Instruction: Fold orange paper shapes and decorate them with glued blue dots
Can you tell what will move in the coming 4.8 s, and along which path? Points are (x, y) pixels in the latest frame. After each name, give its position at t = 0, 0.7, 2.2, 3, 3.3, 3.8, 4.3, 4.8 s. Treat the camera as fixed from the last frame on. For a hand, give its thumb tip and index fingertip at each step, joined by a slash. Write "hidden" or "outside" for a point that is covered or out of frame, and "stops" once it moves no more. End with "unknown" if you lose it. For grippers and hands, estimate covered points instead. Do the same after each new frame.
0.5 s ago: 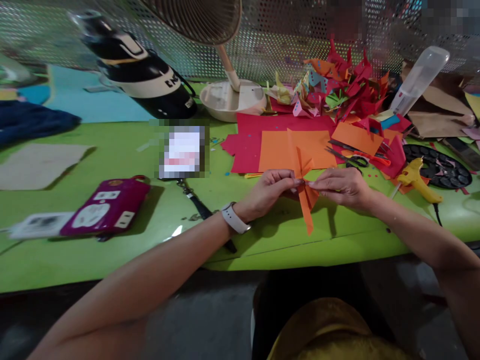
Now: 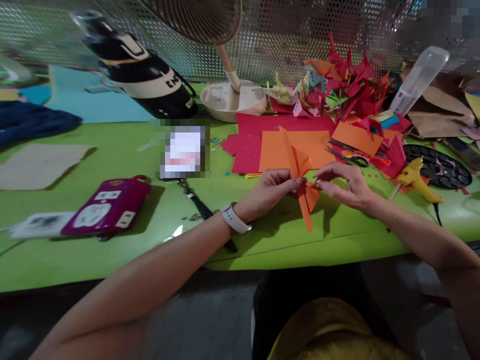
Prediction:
folded orange paper shape: (302, 179) (303, 178) (302, 177) (301, 174) (304, 178) (311, 190) (302, 175) (304, 180)
left hand: (308, 181)/(300, 190) (311, 184)/(302, 195) (309, 183)/(306, 189) (307, 177)/(303, 183) (313, 184)/(310, 190) (318, 196)/(314, 200) (309, 177)/(303, 183) (305, 176)/(293, 183)
right hand: (317, 184)/(313, 183) (309, 189)/(321, 197) (312, 183)/(319, 189) (312, 181)/(315, 182) (312, 173)/(316, 175) (309, 177)/(318, 183) (310, 177)/(318, 182) (309, 206)/(298, 203)

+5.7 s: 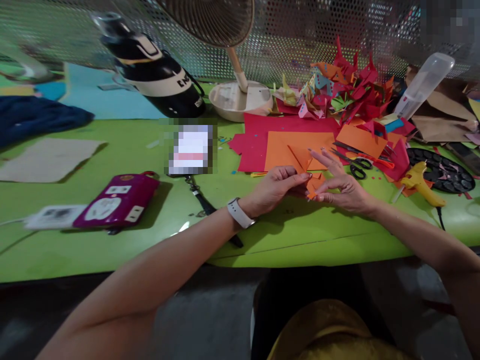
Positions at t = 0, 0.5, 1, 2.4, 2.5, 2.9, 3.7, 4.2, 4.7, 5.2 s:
folded orange paper shape: (307, 175) (303, 167) (305, 168) (306, 171) (306, 171) (306, 171) (306, 170) (303, 164) stops
left hand: (313, 177)/(302, 185) (312, 174)/(308, 180) (313, 182)/(309, 182) (319, 188)/(316, 190) (319, 188)/(316, 189) (319, 189)/(316, 192) (319, 182)/(318, 186) (313, 173)/(314, 175) (309, 175)/(310, 172) (309, 175)/(309, 174)
right hand: (311, 200)/(310, 201) (312, 190)/(319, 193) (313, 188)/(321, 191) (309, 193)/(324, 194) (310, 193)/(323, 193) (311, 193)/(323, 194) (312, 186)/(321, 189) (324, 167)/(330, 167) (315, 179)/(319, 185) (314, 179)/(319, 187)

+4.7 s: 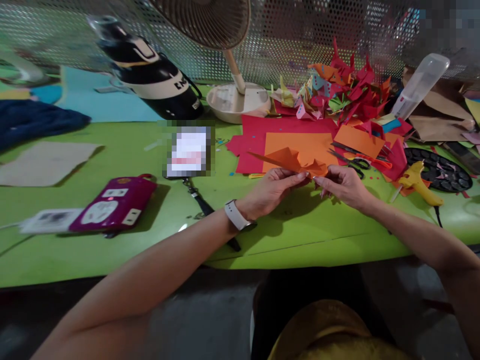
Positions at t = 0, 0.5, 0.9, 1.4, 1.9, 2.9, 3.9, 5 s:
folded orange paper shape: (301, 165) (302, 165) (301, 164) (302, 163) (310, 175) (302, 165) stops
left hand: (307, 176)/(308, 173) (307, 176)/(307, 174) (306, 175)/(307, 172) (302, 171)/(299, 170) (304, 186)/(312, 185) (269, 134)/(284, 141) (305, 169)/(307, 174) (306, 174)/(304, 176)
right hand: (313, 180)/(317, 185) (312, 180)/(317, 187) (313, 177)/(320, 184) (309, 196)/(312, 204) (319, 192)/(309, 192) (316, 185)/(322, 195) (305, 198)/(308, 198) (315, 193)/(307, 189)

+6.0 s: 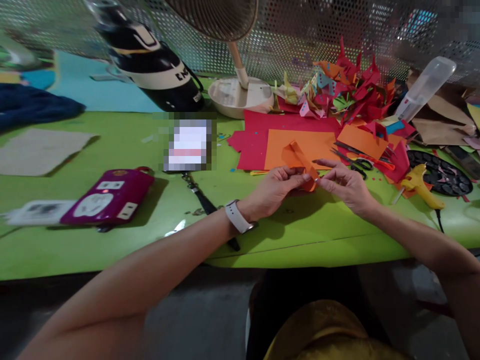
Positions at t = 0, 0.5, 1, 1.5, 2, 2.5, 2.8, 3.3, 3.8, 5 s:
right hand: (316, 183)/(319, 186) (320, 177)/(324, 183) (319, 178)/(324, 185) (319, 178)/(326, 185) (317, 181)/(322, 187) (318, 182)/(322, 187) (316, 183)/(320, 188) (314, 187)/(316, 184) (311, 191)/(314, 189) (308, 187)/(312, 192)

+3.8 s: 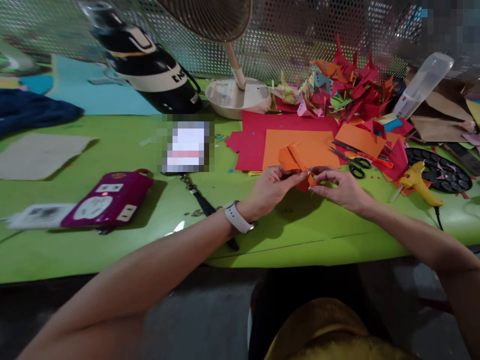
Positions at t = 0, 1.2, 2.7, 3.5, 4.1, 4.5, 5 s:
folded orange paper shape: (298, 165) (295, 164) (306, 161) (307, 161) (312, 161) (311, 155) (312, 160)
left hand: (313, 175)/(313, 175) (311, 173)/(310, 176) (310, 177)/(308, 165) (307, 173)/(302, 166) (286, 151)/(300, 155) (293, 158)/(294, 144) (299, 167)/(299, 149)
right hand: (309, 190)/(312, 188) (305, 186)/(310, 191) (316, 176)/(315, 184) (314, 180)/(317, 172) (330, 163)/(324, 157) (341, 152)/(332, 144) (330, 162)/(328, 149)

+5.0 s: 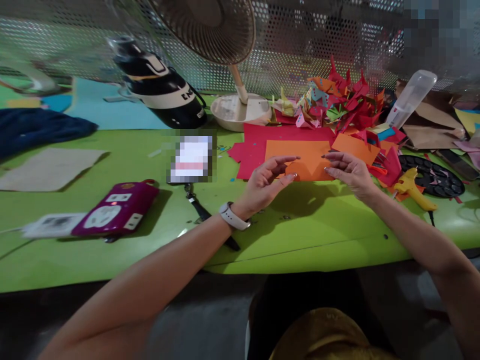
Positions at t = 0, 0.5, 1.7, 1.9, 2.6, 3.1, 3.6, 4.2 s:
folded orange paper shape: (308, 168) (311, 169) (305, 180) (303, 184) stops
yellow hot glue gun: (410, 187) (410, 187) (410, 187) (410, 187) (413, 185) (416, 183) (390, 169) (320, 193)
left hand: (296, 175)/(296, 159) (298, 171)/(300, 176) (303, 179)/(305, 175) (304, 180)/(306, 174) (285, 190)/(280, 179) (291, 189)/(287, 189) (285, 189)/(288, 188) (281, 183)/(286, 185)
right hand: (325, 170)/(323, 158) (320, 176)/(318, 160) (388, 157)/(384, 156) (415, 181)/(416, 172) (413, 194)/(420, 184) (412, 191)/(421, 184) (380, 178)/(380, 175) (314, 206)/(323, 199)

